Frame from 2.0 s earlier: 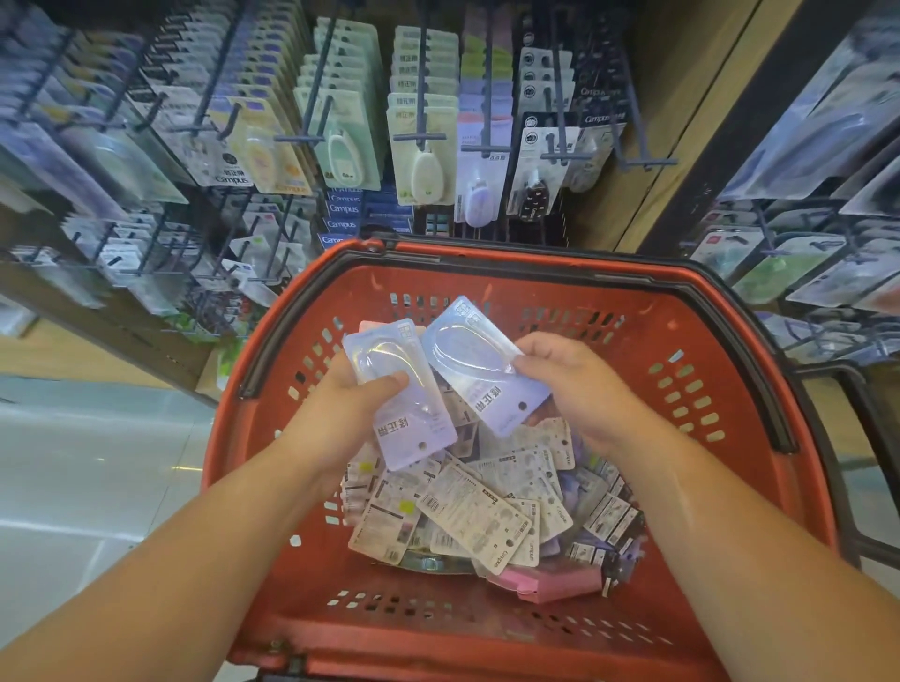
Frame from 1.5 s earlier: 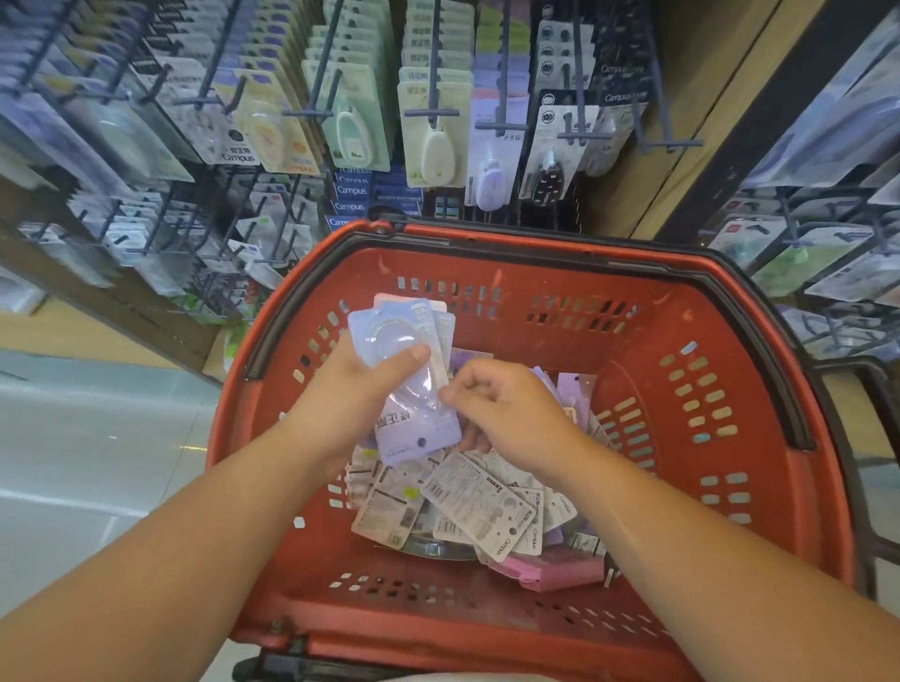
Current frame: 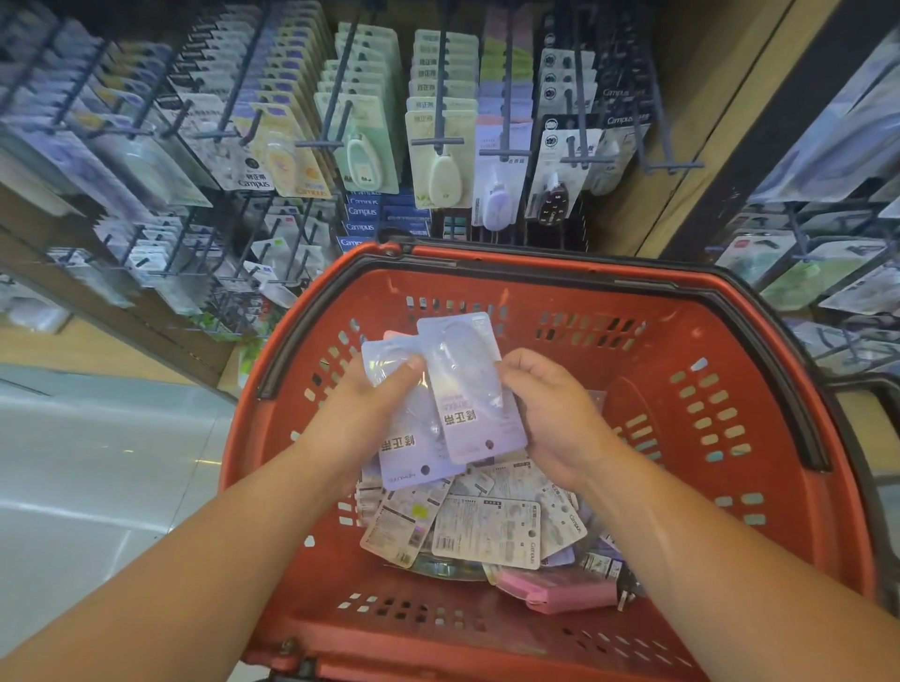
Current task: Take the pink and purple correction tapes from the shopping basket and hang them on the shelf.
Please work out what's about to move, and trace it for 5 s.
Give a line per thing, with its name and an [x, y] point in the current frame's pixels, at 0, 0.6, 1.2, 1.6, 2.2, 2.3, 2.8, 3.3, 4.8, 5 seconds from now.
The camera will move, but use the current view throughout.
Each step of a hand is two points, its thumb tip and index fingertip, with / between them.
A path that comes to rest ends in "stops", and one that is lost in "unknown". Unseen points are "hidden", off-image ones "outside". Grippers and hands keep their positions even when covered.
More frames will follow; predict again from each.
pink correction tape pack: hidden hidden hidden hidden hidden hidden hidden [434, 413] [531, 325] [504, 312]
purple correction tape pack: hidden [519, 435] [517, 437] [513, 381] [459, 393] [460, 392] [399, 386] [289, 385] [432, 378] [387, 378]
purple correction tape pack: [471, 387] [391, 390] [398, 400] [402, 402] [414, 413] [409, 413] hidden hidden hidden hidden
left hand: [418, 346]/[425, 348] [412, 359]/[378, 345] [427, 371]/[385, 350] [423, 375]/[385, 357] [441, 368]/[447, 355] [435, 354]/[445, 358] [392, 372]/[412, 322] [300, 373]/[270, 315] [450, 359]/[443, 292] [415, 364]/[393, 282]
right hand: [488, 370]/[496, 389] [510, 455]/[524, 420] [527, 468]/[543, 463] [531, 370]/[538, 387] [461, 370]/[453, 353] [463, 371]/[458, 352] [424, 357]/[411, 331] [422, 453]/[431, 453] [512, 294]/[520, 302] [503, 281]/[480, 284]

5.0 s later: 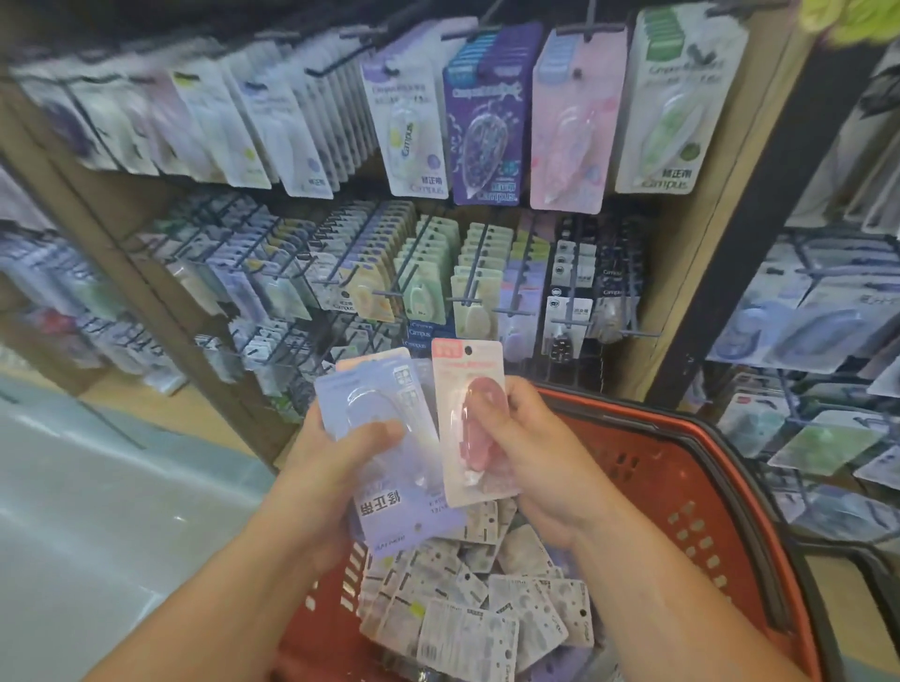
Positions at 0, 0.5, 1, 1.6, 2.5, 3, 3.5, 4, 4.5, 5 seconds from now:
pink correction tape pack: [472, 420] [276, 367] outside outside outside outside outside stops
pink correction tape pack: hidden [153, 300] outside outside outside outside outside outside hidden hidden
purple correction tape pack: [385, 453] [173, 400] outside outside outside outside outside outside outside outside
left hand: [404, 445]/[403, 390] [244, 393]/[242, 326] outside outside outside outside outside outside outside outside
right hand: [470, 399]/[464, 400] [281, 338]/[283, 335] outside outside outside outside outside outside outside outside

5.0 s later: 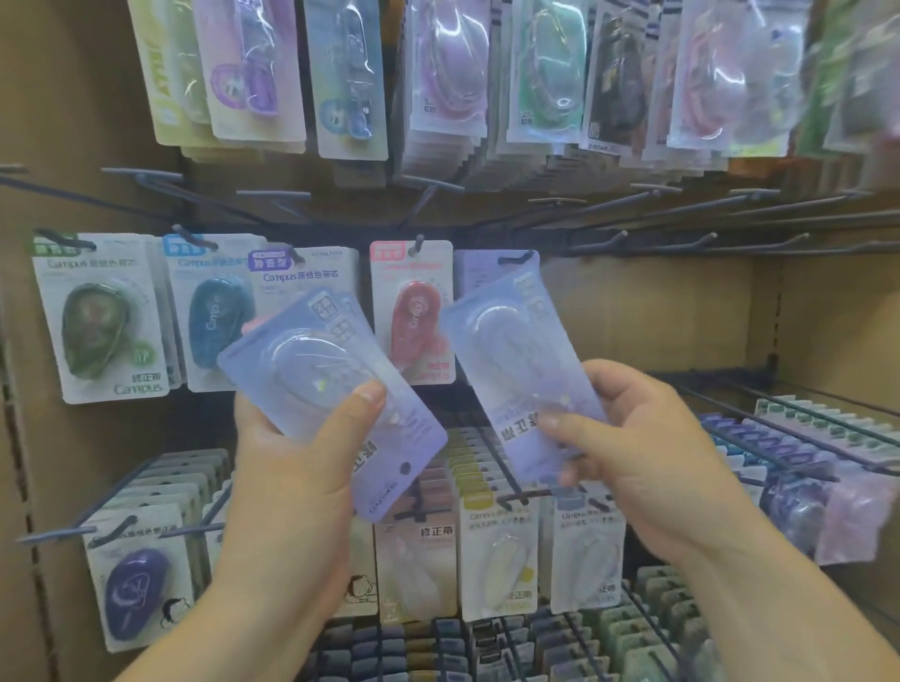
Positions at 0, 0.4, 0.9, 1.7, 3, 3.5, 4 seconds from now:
purple correction tape pack: [523, 373] [595, 356] [515, 332] [503, 320] [511, 297] [511, 297] hidden
purple correction tape pack: [335, 401] [369, 405] [386, 405] [398, 417] [591, 352] [548, 327] [502, 322]
purple correction tape pack: hidden hidden hidden hidden [398, 401] [379, 392] [370, 393]
left hand: [395, 391]/[325, 341] [407, 401]/[348, 333] [408, 412]/[360, 337] [409, 421]/[381, 346] [451, 409]/[400, 343] [447, 404]/[380, 335] [417, 403]/[368, 335]
right hand: [541, 419]/[536, 398] [601, 310]/[582, 298] [525, 273]/[509, 294] [541, 283]/[553, 301] [634, 334]/[618, 326] [559, 257]/[527, 265] [510, 257]/[510, 303]

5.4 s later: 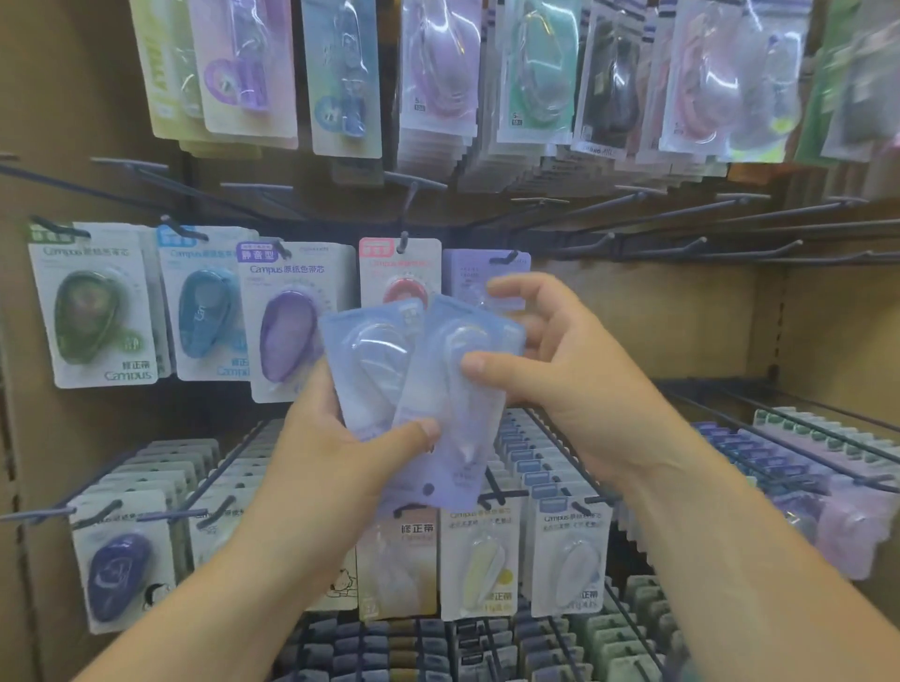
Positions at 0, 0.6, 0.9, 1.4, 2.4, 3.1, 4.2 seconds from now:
pink correction tape pack: hidden hidden [376, 320] [371, 300] [350, 304] [433, 347] [417, 389]
purple correction tape pack: [453, 401] [510, 388] [529, 360] [517, 334] [498, 319] [495, 298] [495, 298]
purple correction tape pack: [368, 373] [382, 398] [410, 415] [395, 400] [384, 408] [470, 443] [536, 401]
left hand: [429, 429]/[416, 351] [392, 375]/[398, 334] [406, 370]/[406, 332] [399, 365]/[394, 328] [388, 383]/[378, 340] [497, 434]/[460, 364] [407, 398]/[425, 377]
right hand: [458, 370]/[479, 300] [548, 350]/[557, 327] [551, 363]/[594, 356] [526, 368]/[508, 342] [501, 343]/[521, 343] [483, 399]/[484, 349] [550, 409]/[589, 377]

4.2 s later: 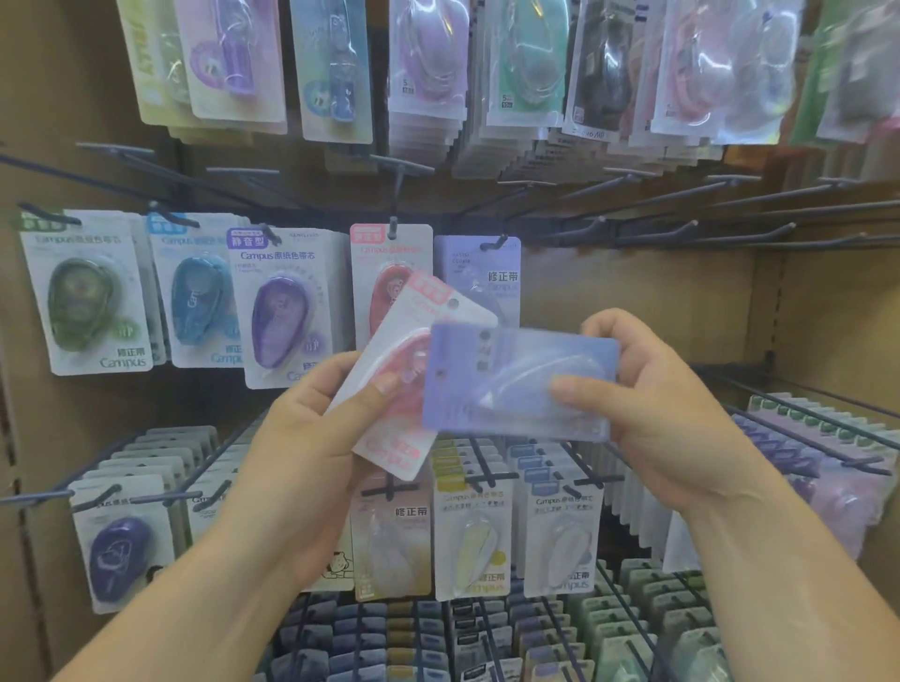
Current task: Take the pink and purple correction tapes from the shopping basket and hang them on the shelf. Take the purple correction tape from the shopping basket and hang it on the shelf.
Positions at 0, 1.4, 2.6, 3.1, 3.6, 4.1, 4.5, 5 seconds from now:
pink correction tape pack: [405, 373] [398, 298] [395, 298] [398, 297] [390, 301] [390, 301] hidden hidden
purple correction tape pack: [520, 382] [521, 302] [502, 311] [483, 303] [482, 308] [482, 308] hidden hidden
left hand: [395, 381]/[414, 362] [398, 296]/[400, 322] [392, 307]/[393, 330] [391, 320]/[394, 345] [364, 370]/[346, 337] outside outside outside
right hand: [536, 391]/[576, 360] [533, 325]/[526, 304] [508, 330]/[501, 317] [491, 320]/[486, 319] [537, 355]/[555, 337] outside outside outside

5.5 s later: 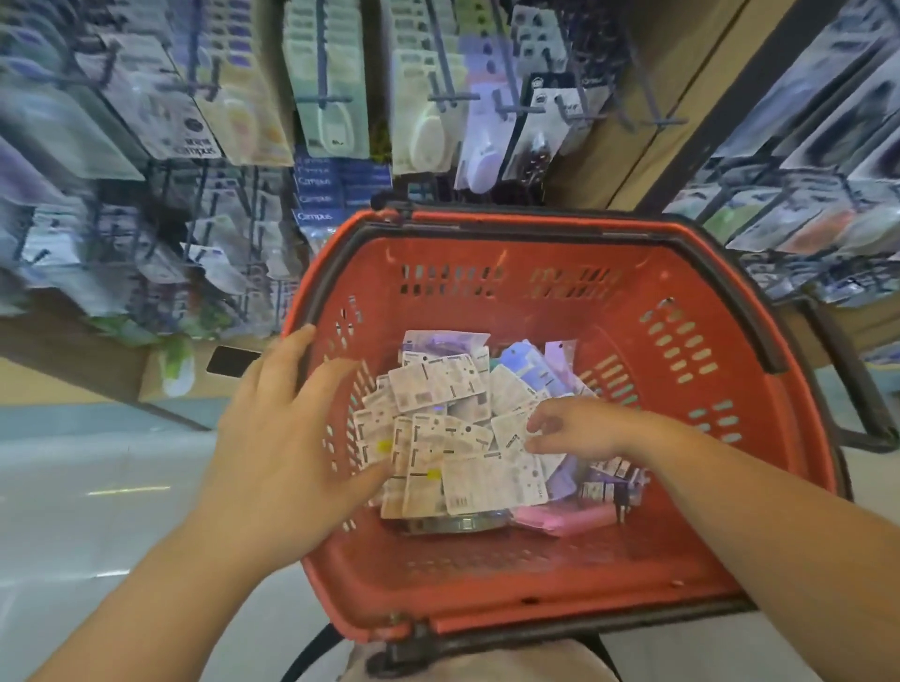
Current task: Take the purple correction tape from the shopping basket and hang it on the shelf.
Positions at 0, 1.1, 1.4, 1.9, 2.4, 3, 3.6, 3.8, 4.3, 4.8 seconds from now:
purple correction tape pack: hidden [501, 377] [474, 376] [515, 362] [492, 366] [450, 364] [496, 350] [504, 345] [479, 346] [407, 334]
purple correction tape pack: hidden [559, 460] [536, 459] [553, 389] [526, 378] [479, 370] [541, 362] [529, 348] [501, 346] [428, 335]
purple correction tape pack: hidden hidden hidden [572, 433] [572, 433] [572, 433] [577, 379] [558, 357] [533, 371] [462, 360]
left hand: [382, 485]/[351, 375] [496, 406]/[478, 347] [474, 407]/[440, 390] [538, 412]/[502, 335] [503, 420]/[521, 388] [465, 411]/[462, 374] [513, 399]/[514, 358] [538, 406]/[538, 352] [540, 373]/[507, 350] [461, 367]/[432, 345]
right hand: [522, 444]/[529, 432] [563, 336]/[545, 376] [570, 435]/[554, 425] [556, 382]/[537, 333] [545, 346]/[527, 326] [562, 412]/[556, 394] [583, 361]/[577, 359] [574, 308]/[610, 323] [536, 319]/[557, 335] [540, 396]/[580, 397]

